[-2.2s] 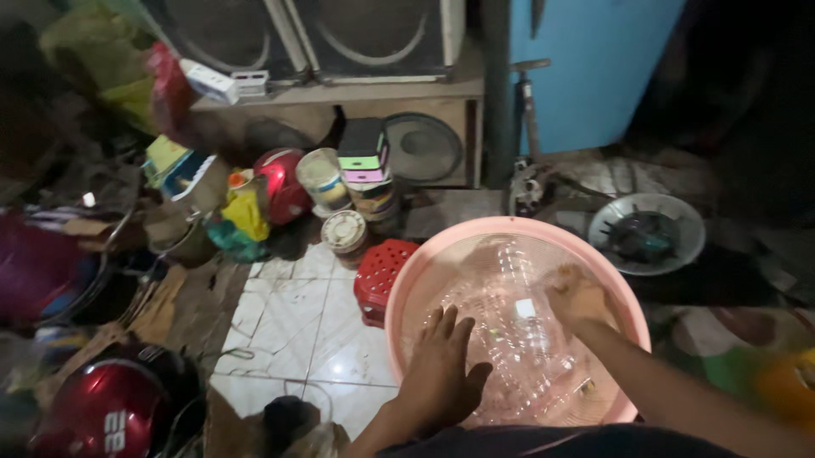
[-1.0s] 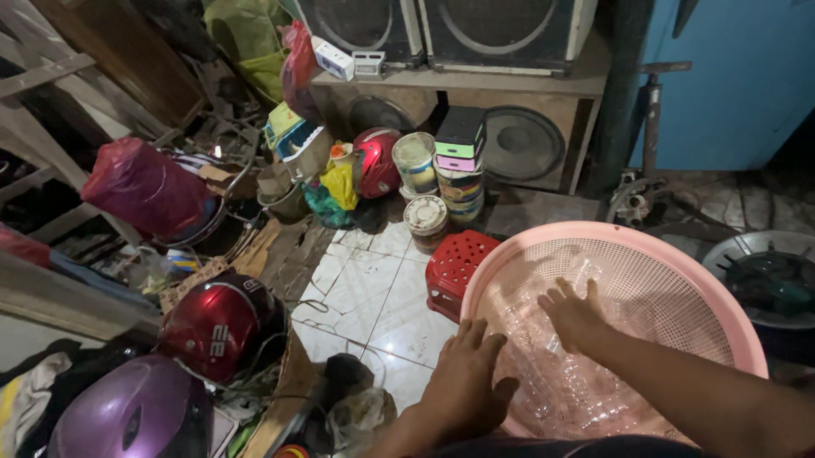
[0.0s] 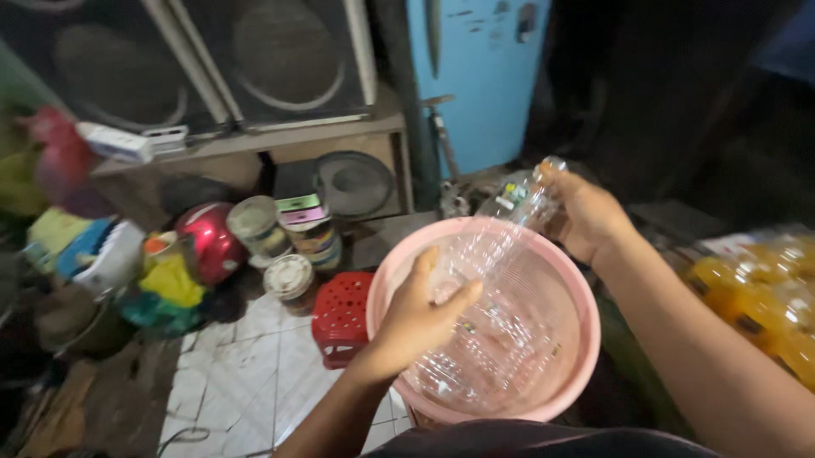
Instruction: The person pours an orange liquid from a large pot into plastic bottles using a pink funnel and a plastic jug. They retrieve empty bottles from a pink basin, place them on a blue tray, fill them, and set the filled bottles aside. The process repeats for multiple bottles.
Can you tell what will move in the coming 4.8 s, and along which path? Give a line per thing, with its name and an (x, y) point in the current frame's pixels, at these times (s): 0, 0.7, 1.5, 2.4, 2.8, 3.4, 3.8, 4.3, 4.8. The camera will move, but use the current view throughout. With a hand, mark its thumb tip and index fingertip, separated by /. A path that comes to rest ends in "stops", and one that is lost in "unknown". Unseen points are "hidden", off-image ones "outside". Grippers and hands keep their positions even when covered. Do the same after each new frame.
clear plastic bottle with label: (499, 226) (757, 398) hidden hidden outside outside outside stops
left hand: (477, 288)/(436, 246) outside/(668, 357) outside unknown
right hand: (545, 170)/(535, 177) outside unknown

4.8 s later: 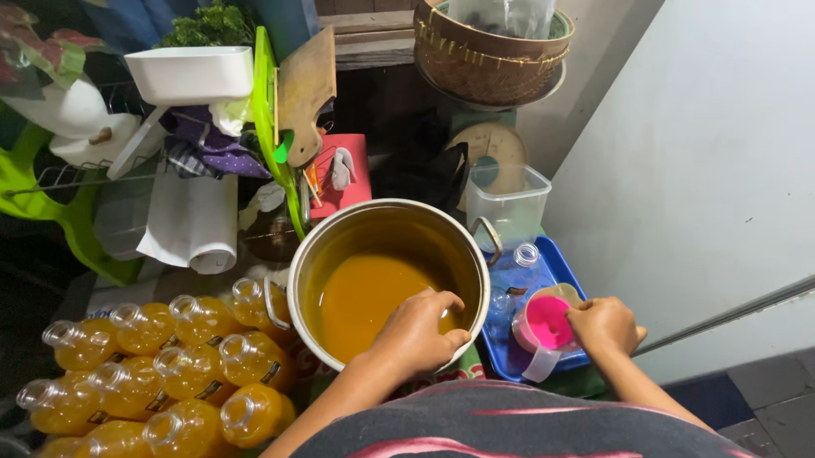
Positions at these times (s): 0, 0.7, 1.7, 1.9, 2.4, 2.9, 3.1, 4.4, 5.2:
pink funnel: (550, 321) (585, 222) (542, 233) stops
translucent plastic jug: (545, 328) (545, 328) (545, 328) (545, 328) (556, 324) (515, 278) (468, 262) (420, 287) (409, 284)
left hand: (465, 337)/(459, 308) (448, 341)/(441, 314) (418, 316)/(409, 294) (427, 317)/(416, 297) (363, 297)/(346, 281) (306, 280)/(283, 273) (308, 277)/(301, 280) (283, 262)/(284, 249) (287, 253)/(289, 241)
right hand: (573, 315)/(578, 311) (619, 228)/(616, 236) (593, 301)/(612, 322) (551, 329)/(558, 339) (551, 348)/(546, 345) (547, 319)/(526, 329) (498, 281)/(485, 298) (447, 300)/(450, 295) (437, 294)/(438, 291)

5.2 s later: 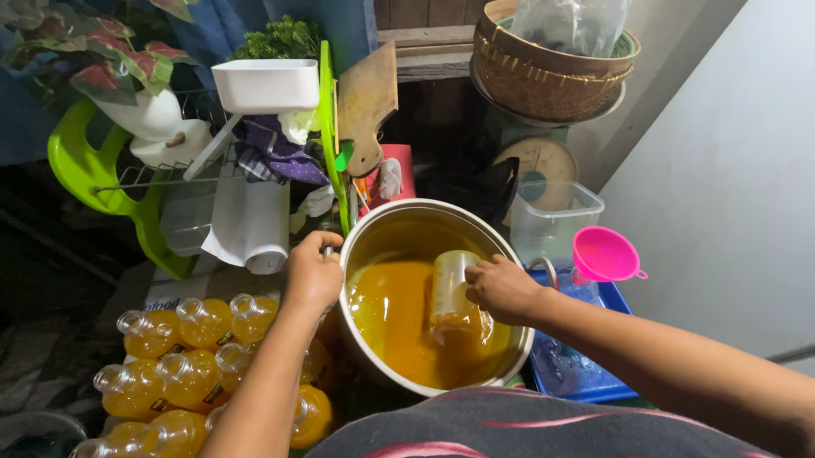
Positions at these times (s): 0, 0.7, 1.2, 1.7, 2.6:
translucent plastic jug: (456, 295) (459, 298) (447, 330) (442, 297) (458, 275)
large metal pot: (436, 296) (438, 291) (436, 290) (426, 285) (414, 287)
left hand: (339, 257)/(341, 245) (342, 242)/(349, 231) (342, 232)/(349, 221) (331, 228)/(326, 213) (320, 241)/(310, 225)
right hand: (481, 308)/(481, 305) (490, 317)/(487, 314) (477, 333)/(477, 327) (482, 300)/(482, 311) (505, 284)/(501, 293)

